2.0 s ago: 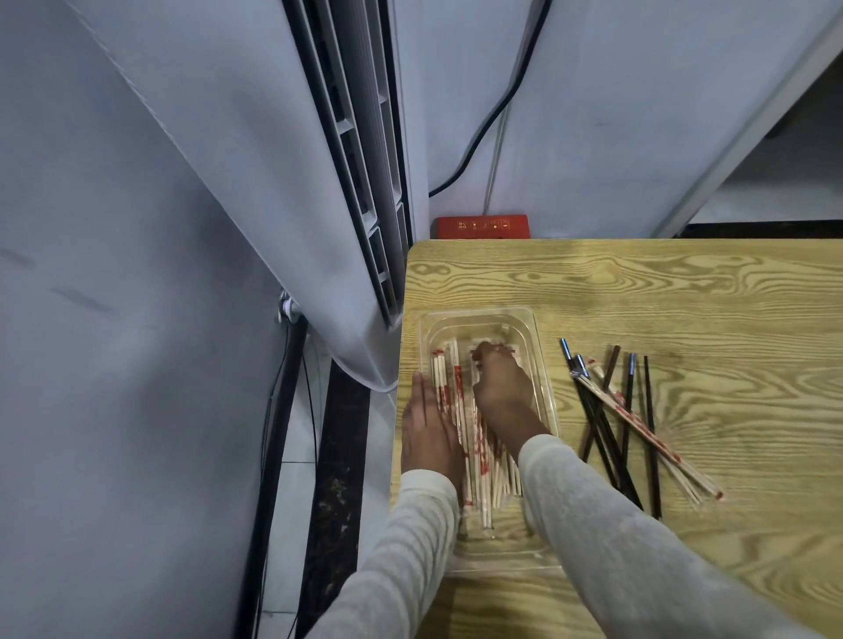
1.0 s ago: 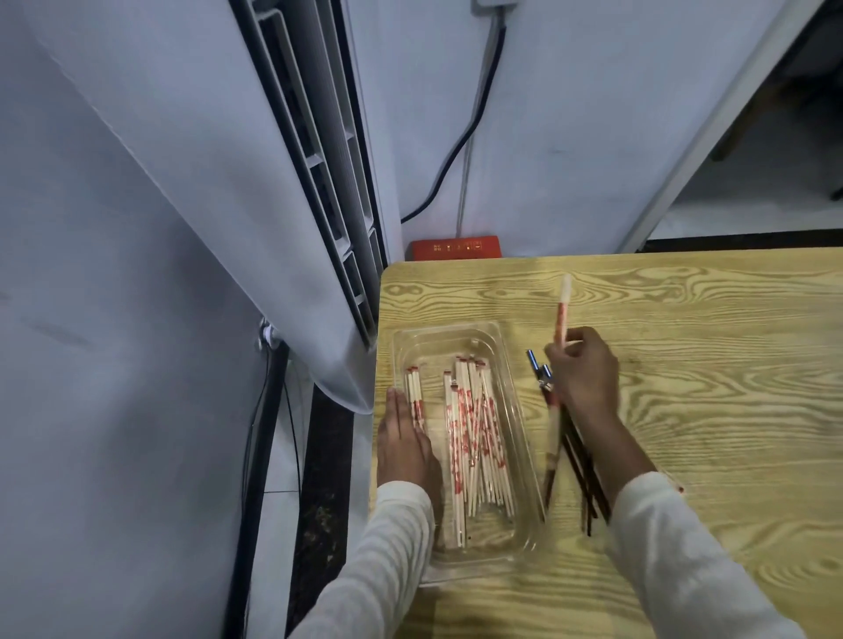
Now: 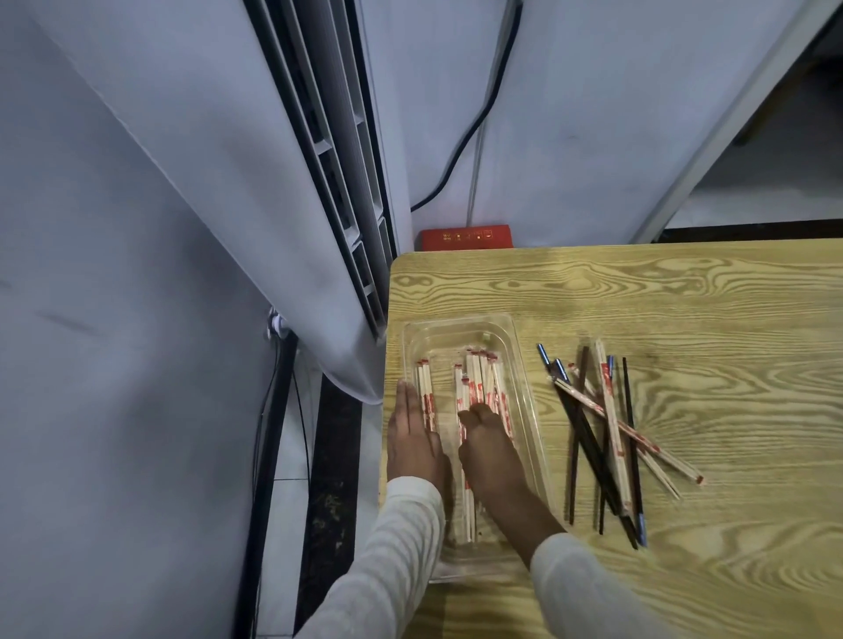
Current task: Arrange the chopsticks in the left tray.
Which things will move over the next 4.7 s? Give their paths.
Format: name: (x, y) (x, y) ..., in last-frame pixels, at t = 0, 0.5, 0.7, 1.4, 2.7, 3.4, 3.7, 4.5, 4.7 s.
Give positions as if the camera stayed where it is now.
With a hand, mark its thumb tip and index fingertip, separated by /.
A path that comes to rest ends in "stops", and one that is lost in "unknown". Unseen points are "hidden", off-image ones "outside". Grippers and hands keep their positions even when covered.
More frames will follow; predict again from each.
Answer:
bunch of wrapped wooden chopsticks: (479, 415) (480, 417) (473, 416) (455, 425) (460, 423) (459, 424) (468, 424) (465, 414) (465, 415)
left hand: (421, 425)/(405, 380) (421, 417)/(402, 378) (417, 422)/(401, 378) (416, 425)/(401, 378) (420, 420)/(405, 378) (470, 470)/(454, 417) (478, 465)/(453, 420) (465, 440)/(457, 397) (464, 433)/(458, 389)
right hand: (474, 436)/(460, 401) (454, 426)/(444, 391) (472, 421)/(485, 380) (476, 430)/(489, 389) (451, 431)/(430, 393) (497, 435)/(473, 396) (510, 435)/(480, 409) (467, 434)/(463, 408) (472, 420)/(466, 401)

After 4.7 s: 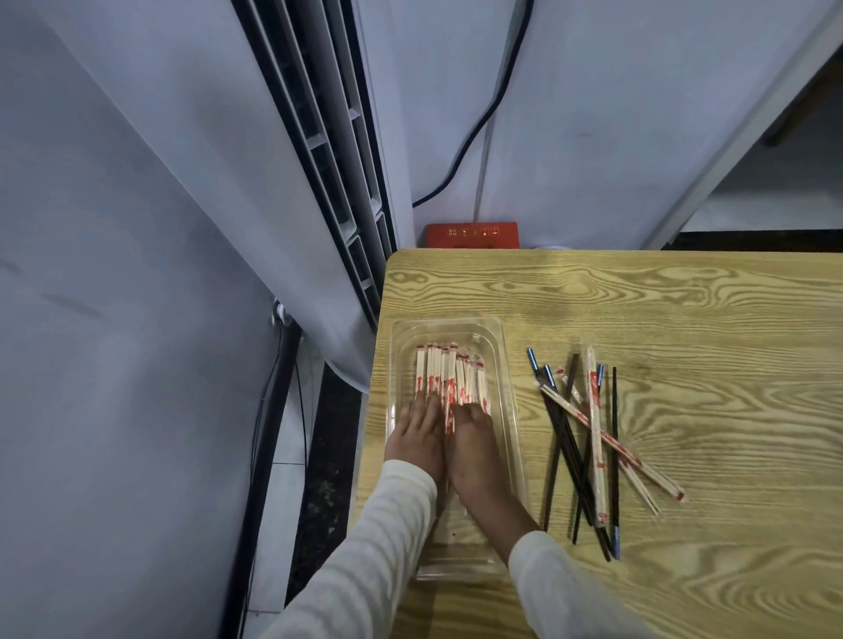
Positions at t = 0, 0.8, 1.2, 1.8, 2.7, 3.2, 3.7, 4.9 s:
bunch of wrapped wooden chopsticks: (448, 415) (442, 420) (438, 420) (440, 421) (433, 417) (435, 419) (457, 419) (429, 427)
left hand: (444, 434)/(442, 389) (428, 427)/(428, 380) (410, 435)/(413, 399) (424, 442)/(424, 433) (427, 428)/(435, 405) (469, 403)/(463, 392) (450, 377)/(444, 378) (409, 381)/(406, 374)
right hand: (452, 421)/(449, 402) (449, 388)/(453, 393) (426, 398)/(418, 415) (450, 404)/(462, 400) (462, 402)/(460, 384) (489, 377)/(478, 363) (499, 381)/(490, 365) (460, 404)/(459, 400)

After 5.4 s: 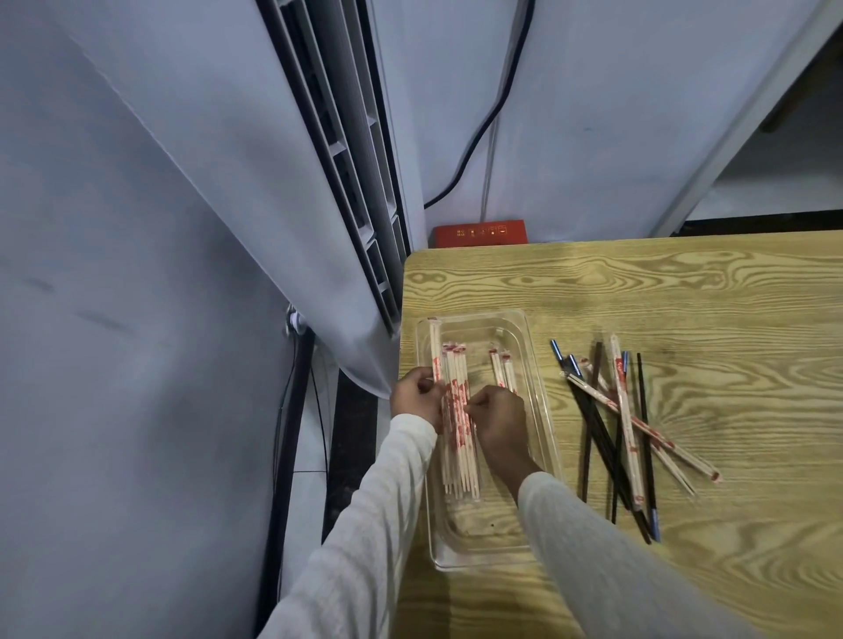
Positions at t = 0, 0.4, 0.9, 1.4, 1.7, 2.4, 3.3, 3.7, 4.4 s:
left hand: (439, 381)/(435, 376) (451, 374)/(446, 369) (441, 367)/(432, 332) (450, 402)/(441, 364) (451, 399)/(442, 357) (447, 396)/(437, 355) (450, 392)/(440, 356) (450, 391)/(441, 361) (444, 399)/(437, 371)
right hand: (471, 410)/(466, 411) (462, 375)/(458, 386) (486, 412)/(490, 409) (488, 418)/(490, 398) (501, 411)/(494, 390) (496, 412)/(496, 376) (483, 401)/(483, 388) (482, 401)/(484, 394) (464, 384)/(466, 378)

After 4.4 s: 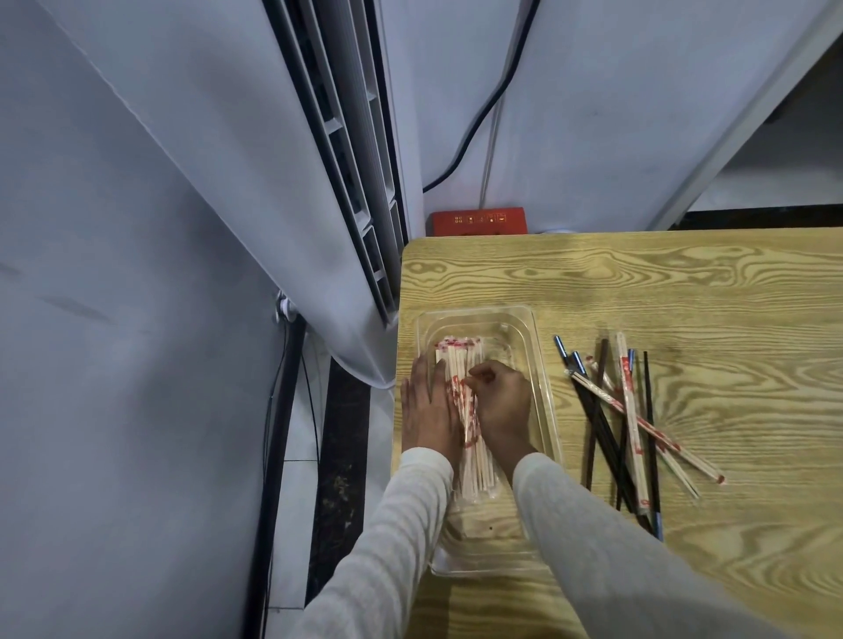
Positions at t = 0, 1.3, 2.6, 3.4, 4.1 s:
left hand: (444, 398)/(437, 368) (442, 392)/(436, 375) (434, 388)/(432, 353) (570, 397)/(583, 349) (628, 397)/(626, 397)
right hand: (465, 382)/(467, 375) (446, 400)/(446, 373) (488, 409)/(474, 364) (652, 416)/(639, 389) (714, 413)/(687, 383)

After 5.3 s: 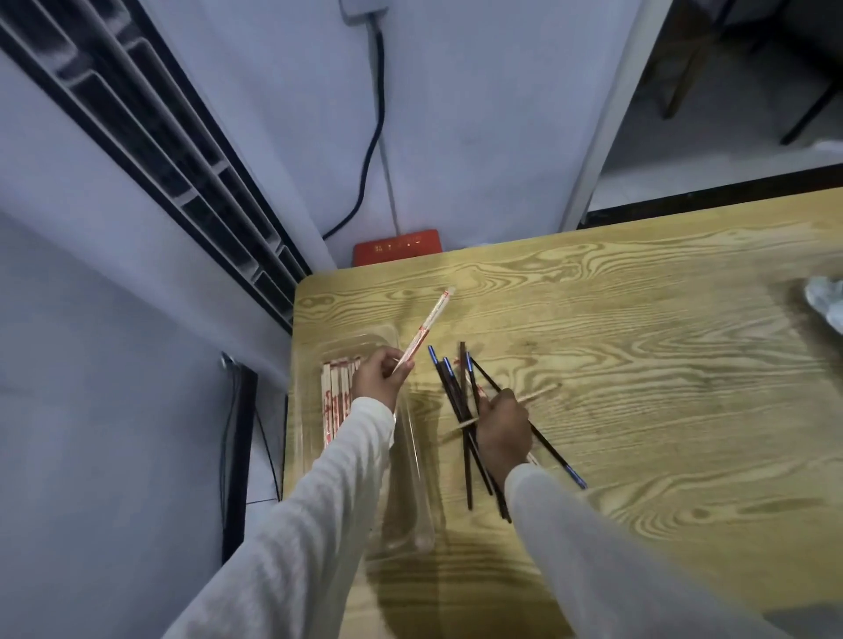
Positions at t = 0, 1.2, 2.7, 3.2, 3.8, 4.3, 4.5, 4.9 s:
bunch of wrapped wooden chopsticks: (340, 415) (340, 415) (340, 415) (340, 415) (345, 431) stops
wrapped wooden chopstick pair: (402, 362) (299, 382) (372, 407) (368, 417) (360, 426) (359, 428) (351, 434) (348, 433)
wrapped wooden chopstick pair: (501, 408) (364, 423) hidden hidden hidden hidden hidden hidden
left hand: (409, 364)/(402, 361) (285, 393)/(288, 391) (297, 403)/(295, 369) (310, 413)/(302, 380) (313, 410)/(300, 374) (310, 411)/(296, 376) (328, 397)/(319, 360) (426, 395)/(431, 357)
right hand: (486, 397)/(493, 407) (360, 426)/(364, 409) (359, 402)/(358, 399) (350, 404)/(351, 392) (343, 406)/(348, 396) (338, 391)/(351, 385) (356, 380)/(357, 370) (503, 416)/(500, 406)

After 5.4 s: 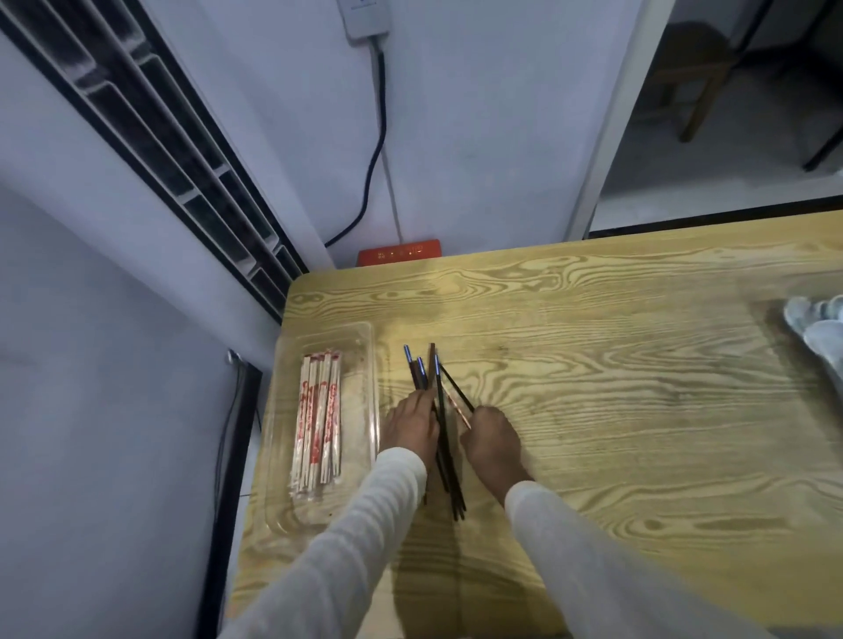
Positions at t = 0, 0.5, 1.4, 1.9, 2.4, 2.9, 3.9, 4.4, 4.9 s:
bunch of wrapped wooden chopsticks: (317, 419) (317, 419) (317, 419) (317, 419) (317, 419) (317, 419) (294, 417) (267, 416) (267, 416)
wrapped wooden chopstick pair: (472, 426) (467, 406) (475, 396) (480, 384) (376, 370) (316, 425) (316, 421) hidden hidden
dark chopstick with blue end: (443, 428) (443, 428) (437, 427) (440, 415) (293, 372) (214, 377) (247, 364) (295, 391) (328, 418)
left hand: (432, 413)/(435, 386) (416, 411)/(420, 381) (433, 426)/(417, 410) (433, 420)/(426, 411) (298, 374)/(297, 373) (232, 385)/(233, 382) (271, 369)/(270, 365) (315, 398)/(308, 395) (277, 389)/(285, 378)
right hand: (469, 421)/(476, 421) (473, 406)/(472, 409) (476, 394)/(477, 395) (479, 382)/(481, 385) (378, 369)/(378, 372) (314, 418)/(313, 428) (323, 386)/(326, 371) (322, 368)/(323, 364) (348, 392)/(353, 382)

